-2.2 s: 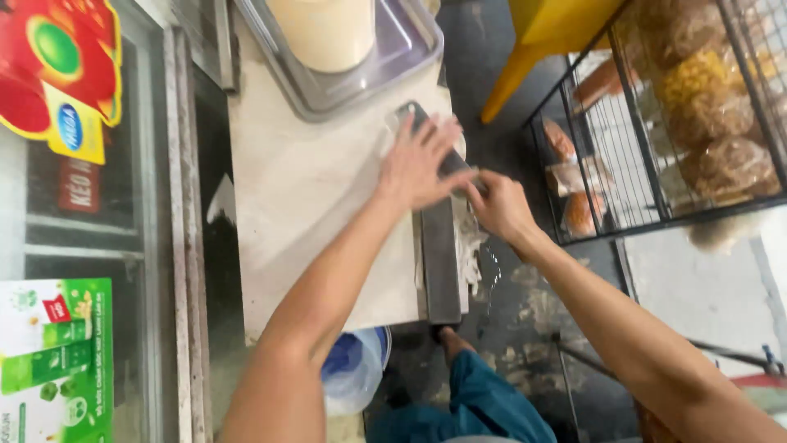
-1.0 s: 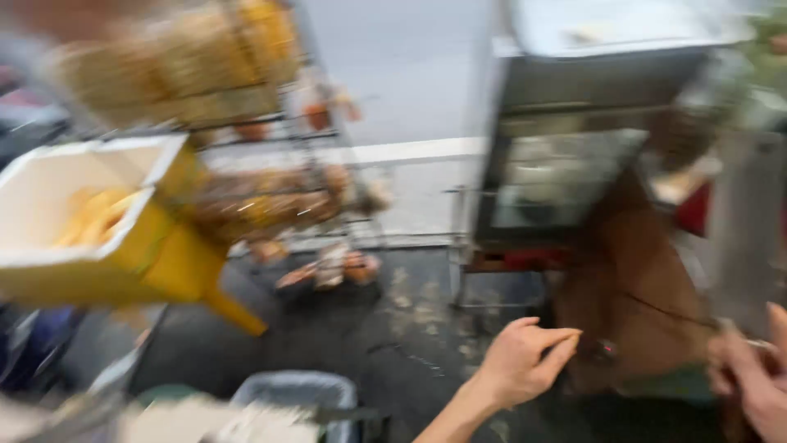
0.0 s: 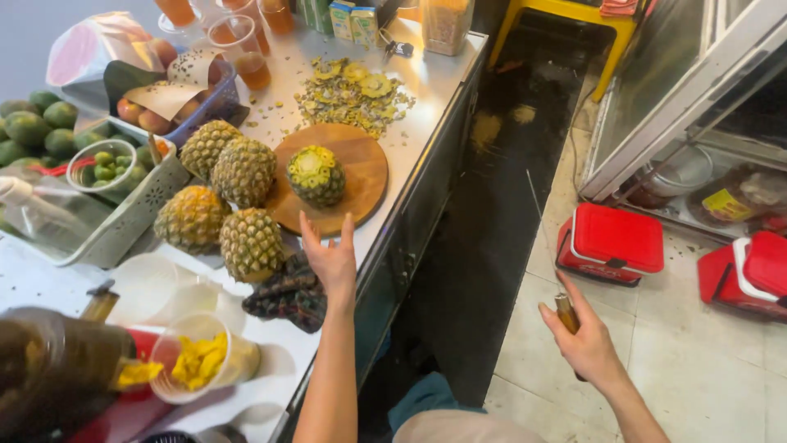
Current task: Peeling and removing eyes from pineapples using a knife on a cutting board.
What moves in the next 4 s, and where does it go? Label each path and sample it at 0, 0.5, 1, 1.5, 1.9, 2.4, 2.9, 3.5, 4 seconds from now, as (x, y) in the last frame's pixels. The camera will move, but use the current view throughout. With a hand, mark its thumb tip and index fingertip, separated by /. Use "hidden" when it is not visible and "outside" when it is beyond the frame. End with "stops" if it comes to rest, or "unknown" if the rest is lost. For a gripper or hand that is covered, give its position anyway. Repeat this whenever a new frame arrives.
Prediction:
long knife with wooden handle: (550, 261) (411, 136) (369, 106) (370, 98) (368, 118) (355, 122) (360, 132) (378, 144) (359, 143)
greenish pineapple with trimmed ends: (316, 176) (307, 164) (334, 154) (329, 148) (338, 148) (339, 149) (336, 149) (331, 151) (340, 158)
left hand: (350, 216)/(301, 210) (341, 158)/(274, 162) (350, 143)/(302, 150) (353, 132)/(301, 144) (362, 138)/(312, 142) (362, 143)/(311, 142) (356, 147)/(309, 142) (353, 151)/(310, 145) (364, 154)/(320, 154)
right hand: (544, 306)/(557, 272) (432, 169)/(429, 144) (402, 109)/(384, 108) (406, 103)/(389, 104) (407, 113)/(392, 119) (397, 119)/(382, 126) (404, 129)/(387, 129) (423, 136)/(406, 138) (395, 133)/(384, 145)

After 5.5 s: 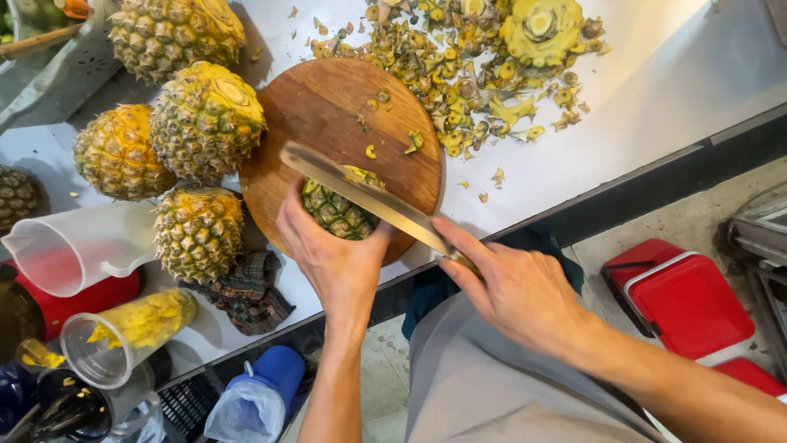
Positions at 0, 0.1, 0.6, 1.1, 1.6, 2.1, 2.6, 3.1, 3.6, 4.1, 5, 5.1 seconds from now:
long knife with wooden handle: (391, 209) (376, 198) (430, 230) (468, 154) (427, 198) (425, 201) (413, 199) (382, 175) (425, 189) (412, 195) (408, 196) (383, 185)
greenish pineapple with trimmed ends: (342, 207) (338, 204) (332, 218) (285, 278) (372, 191) (363, 194) (352, 202) (345, 201) (285, 218) (357, 182) (338, 199) (334, 203)
left hand: (386, 214)/(301, 177) (382, 216)/(299, 177) (365, 226)/(289, 190) (326, 300)/(230, 229) (413, 215)/(338, 144) (405, 213)/(336, 157) (390, 225)/(328, 168) (378, 228)/(317, 173) (287, 238)/(249, 182) (404, 202)/(325, 147) (383, 219)/(308, 166) (377, 220)/(302, 169)
right hand: (450, 265)/(440, 215) (443, 258)/(432, 211) (477, 269)/(462, 237) (496, 196)/(481, 184) (486, 265)/(475, 224) (479, 261)/(464, 217) (468, 253)/(451, 216) (444, 237)/(429, 203) (454, 225)/(444, 211) (473, 262)/(460, 213) (463, 252)/(446, 216) (448, 244)/(431, 211)

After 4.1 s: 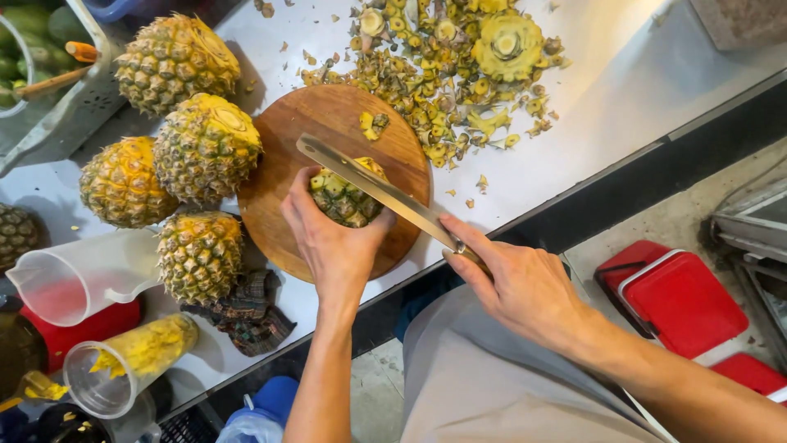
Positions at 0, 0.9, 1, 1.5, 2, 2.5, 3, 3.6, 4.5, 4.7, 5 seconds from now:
long knife with wooden handle: (400, 204) (396, 206) (372, 197) (365, 196) (411, 213) (393, 203) (425, 215) (391, 215) (391, 217) (368, 190) (407, 183)
greenish pineapple with trimmed ends: (348, 196) (331, 213) (328, 217) (327, 216) (289, 224) (336, 198) (335, 212) (324, 216) (316, 219) (329, 221) (288, 219)
left hand: (393, 212)/(316, 165) (374, 229)/(301, 184) (368, 231)/(295, 187) (364, 239)/(293, 191) (280, 245)/(241, 197) (382, 210)/(306, 172) (371, 223)/(303, 184) (364, 232)/(297, 188) (346, 246)/(291, 193) (347, 263)/(296, 195) (313, 244)/(253, 193)
right hand: (460, 263)/(446, 218) (451, 254)/(433, 223) (436, 247)/(419, 218) (427, 245)/(411, 215) (441, 229)/(429, 219) (454, 259)/(439, 217) (469, 260)/(454, 228) (444, 261)/(429, 223) (438, 260)/(423, 230) (409, 224)/(401, 213) (443, 228)/(430, 209)

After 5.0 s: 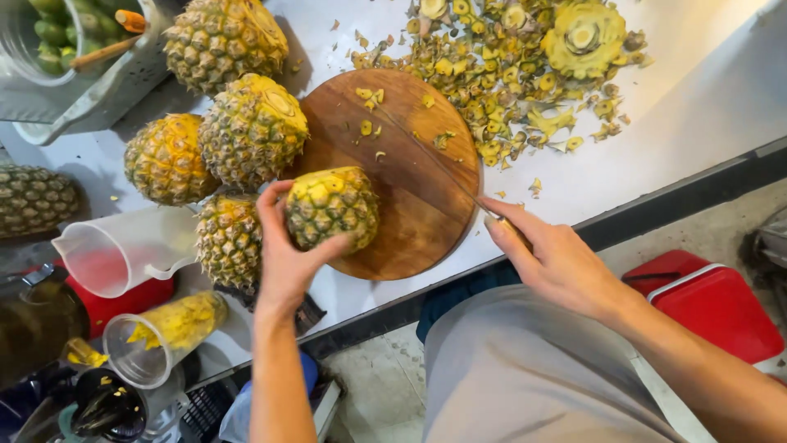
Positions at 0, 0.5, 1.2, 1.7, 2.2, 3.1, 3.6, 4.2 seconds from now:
long knife with wooden handle: (457, 182) (525, 248) (462, 221) (470, 223) (447, 197) (443, 224) (468, 235) (472, 200)
greenish pineapple with trimmed ends: (331, 210) (378, 225) (401, 198) (405, 198) (401, 207) (370, 221) (321, 250) (241, 308)
left hand: (355, 238)/(297, 180) (408, 255)/(344, 199) (436, 220)/(363, 174) (441, 221)/(376, 174) (434, 225)/(375, 177) (391, 252)/(335, 194) (322, 274)/(295, 202) (212, 347)/(226, 263)
right hand: (495, 234)/(478, 210) (577, 251)/(583, 284) (514, 285)/(507, 230) (526, 293)/(515, 238) (498, 259)/(489, 215) (491, 273)/(471, 236) (500, 258)/(472, 258) (504, 221)/(483, 223)

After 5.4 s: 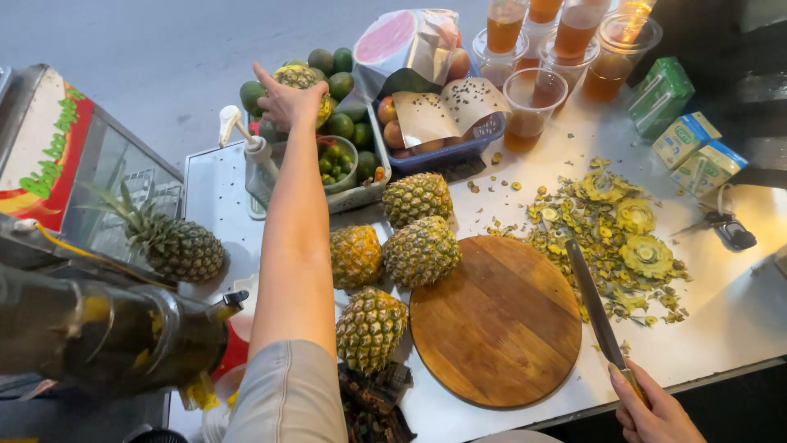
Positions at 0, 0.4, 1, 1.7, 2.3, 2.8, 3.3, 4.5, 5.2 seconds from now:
long knife with wooden handle: (606, 338) (577, 307) (574, 351) (603, 310) (616, 352) (592, 344) (544, 298) (547, 296) (535, 293)
yellow-brown pineapple with trimmed ends: (421, 252) (421, 252) (429, 248) (525, 311) (533, 312) (522, 310) (502, 312) (513, 298) (505, 297)
left hand: (322, 88)/(254, 63) (314, 73)/(255, 65) (436, 288)/(440, 218) (561, 332)/(500, 259) (553, 338)/(513, 273) (544, 333)/(504, 271) (531, 329)/(486, 271) (536, 321)/(497, 262) (529, 320)/(491, 262)
right hand: (617, 378)/(607, 363) (587, 340)/(576, 326) (615, 372)/(597, 371) (648, 357)/(621, 331) (682, 411)/(647, 381) (644, 393)/(618, 365) (594, 345)/(569, 333) (595, 356)/(579, 333) (584, 353)/(566, 329)

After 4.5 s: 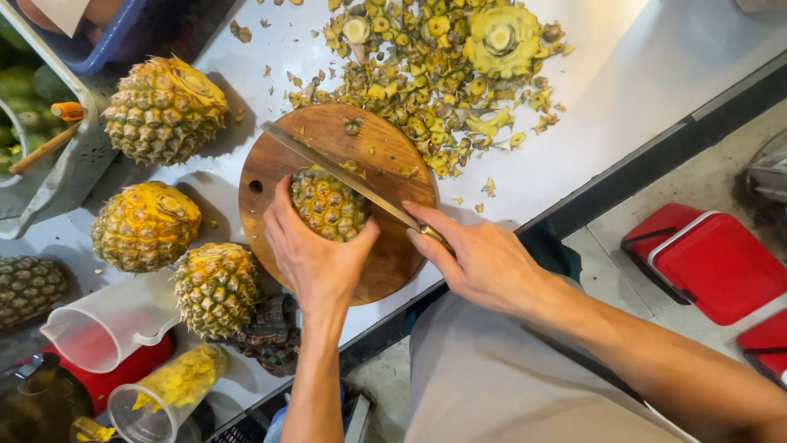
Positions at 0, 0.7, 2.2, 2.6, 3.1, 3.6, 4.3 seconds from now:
long knife with wooden handle: (364, 191) (352, 191) (418, 220) (406, 225) (385, 219) (340, 189) (402, 197)
yellow-brown pineapple with trimmed ends: (330, 209) (318, 215) (338, 206) (328, 218) (317, 221) (305, 225) (284, 213)
left hand: (368, 220)/(286, 176) (357, 227)/(279, 180) (377, 220)/(296, 171) (366, 228)/(290, 177) (345, 234)/(287, 180) (332, 231)/(280, 176) (328, 212)/(241, 165)
right hand: (429, 249)/(420, 212) (418, 249)/(406, 212) (468, 271)/(454, 234) (450, 267)/(435, 235) (434, 268)/(425, 230) (403, 240)/(384, 213) (443, 240)/(434, 203)

